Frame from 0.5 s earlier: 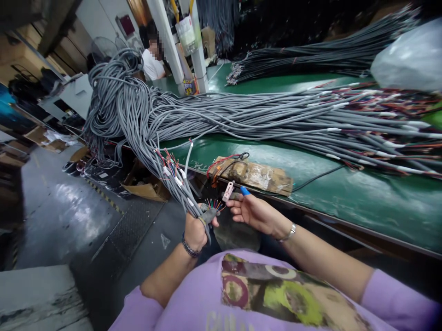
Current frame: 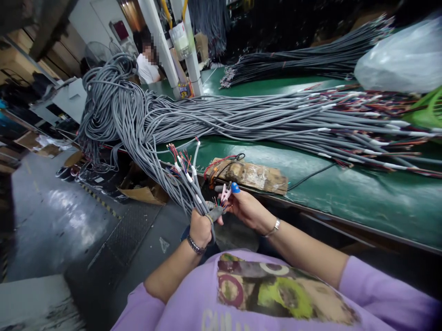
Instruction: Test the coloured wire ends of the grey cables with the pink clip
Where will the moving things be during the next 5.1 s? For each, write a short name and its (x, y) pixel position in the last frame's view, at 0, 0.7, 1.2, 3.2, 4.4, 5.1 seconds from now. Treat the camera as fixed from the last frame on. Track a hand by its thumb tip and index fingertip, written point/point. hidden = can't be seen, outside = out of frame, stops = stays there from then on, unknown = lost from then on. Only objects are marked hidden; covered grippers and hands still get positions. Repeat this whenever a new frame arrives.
bunch of grey cables with coloured wire ends: (192, 193) (191, 198) (190, 198) hidden (187, 199) (203, 203)
right hand: (232, 184)/(223, 197) (232, 194)/(223, 205) (233, 189)/(224, 198) (234, 193)/(228, 203) (236, 183)/(225, 196) (221, 216)/(225, 218)

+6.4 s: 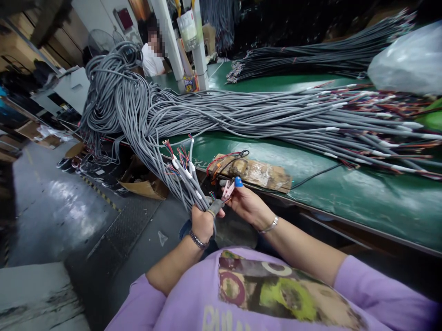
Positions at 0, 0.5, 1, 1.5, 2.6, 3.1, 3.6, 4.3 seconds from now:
right hand: (234, 177)/(227, 185) (240, 181)/(227, 194) (234, 182)/(226, 189) (235, 182)/(227, 189) (224, 209)/(224, 208) (218, 204)/(224, 209) (222, 208)/(226, 210) (234, 181)/(226, 190)

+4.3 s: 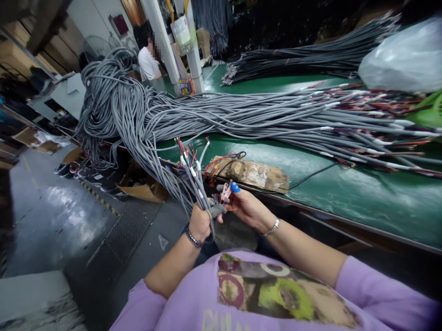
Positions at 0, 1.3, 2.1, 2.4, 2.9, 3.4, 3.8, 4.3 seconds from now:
bunch of grey cables with coloured wire ends: (198, 191) (190, 195) (194, 192) (193, 193) (188, 196) stops
left hand: (225, 203)/(221, 213) (222, 206)/(220, 216) (223, 203)/(222, 213) (223, 203)/(221, 214) (219, 206)/(218, 213) (218, 199)/(218, 210) (216, 198)/(217, 211) (219, 203)/(219, 215)

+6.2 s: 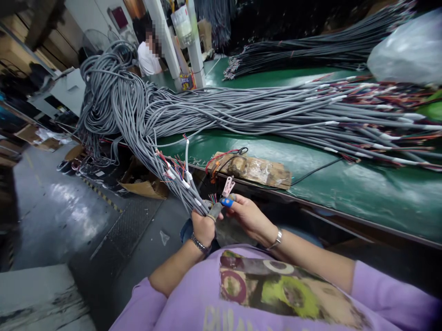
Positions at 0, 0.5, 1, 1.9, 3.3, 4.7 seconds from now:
bunch of grey cables with coloured wire ends: (189, 195) (186, 194) (189, 191) (190, 195) (186, 199) (174, 199)
left hand: (219, 204)/(219, 215) (217, 200)/(215, 211) (220, 196)/(219, 209) (218, 204)/(216, 211) (212, 209)/(212, 220) (192, 202)/(196, 209)
right hand: (222, 200)/(229, 207) (231, 192)/(227, 197) (235, 177)/(225, 191) (233, 185)/(231, 190) (222, 217)/(225, 224) (213, 229)/(216, 228)

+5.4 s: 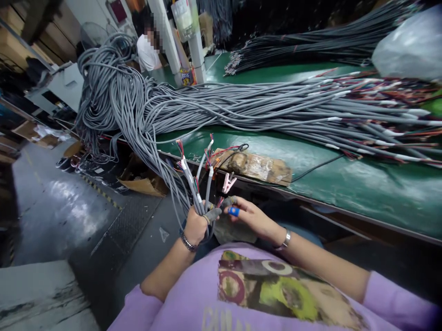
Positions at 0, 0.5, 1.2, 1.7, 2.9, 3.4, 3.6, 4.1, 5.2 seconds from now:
bunch of grey cables with coloured wire ends: (197, 195) (199, 195) (201, 194) (198, 194) (194, 193) (204, 185) (206, 183) (206, 185) (198, 185)
left hand: (222, 209)/(216, 213) (224, 211)/(213, 215) (226, 209)/(220, 213) (223, 205)/(219, 209) (219, 204)/(214, 211) (226, 199)/(218, 206) (227, 197)/(219, 203) (227, 198)/(220, 205) (222, 196)/(219, 204)
right hand: (226, 209)/(224, 209) (219, 207)/(224, 210) (220, 204)/(225, 207) (220, 202)/(225, 205) (233, 189)/(231, 195) (234, 176)/(226, 189) (233, 174)/(224, 184) (236, 171)/(227, 187) (231, 176)/(227, 183)

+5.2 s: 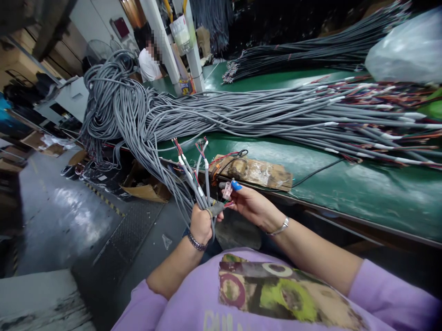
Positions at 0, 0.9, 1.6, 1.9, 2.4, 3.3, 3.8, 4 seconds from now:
bunch of grey cables with coloured wire ends: (199, 192) (192, 194) (198, 193) (195, 196) (211, 202) (202, 192) (202, 193) (197, 196)
left hand: (223, 203)/(220, 210) (218, 203)/(216, 212) (221, 204)/(220, 209) (219, 206)/(217, 214) (233, 221)/(228, 230) (226, 201)/(224, 214) (226, 205)/(224, 217) (223, 206)/(222, 219)
right hand: (231, 182)/(228, 189) (232, 182)/(226, 188) (233, 182)/(225, 185) (233, 188)/(225, 196) (219, 215)/(226, 215) (234, 179)/(226, 190) (239, 178)/(228, 192) (231, 202)/(228, 205)

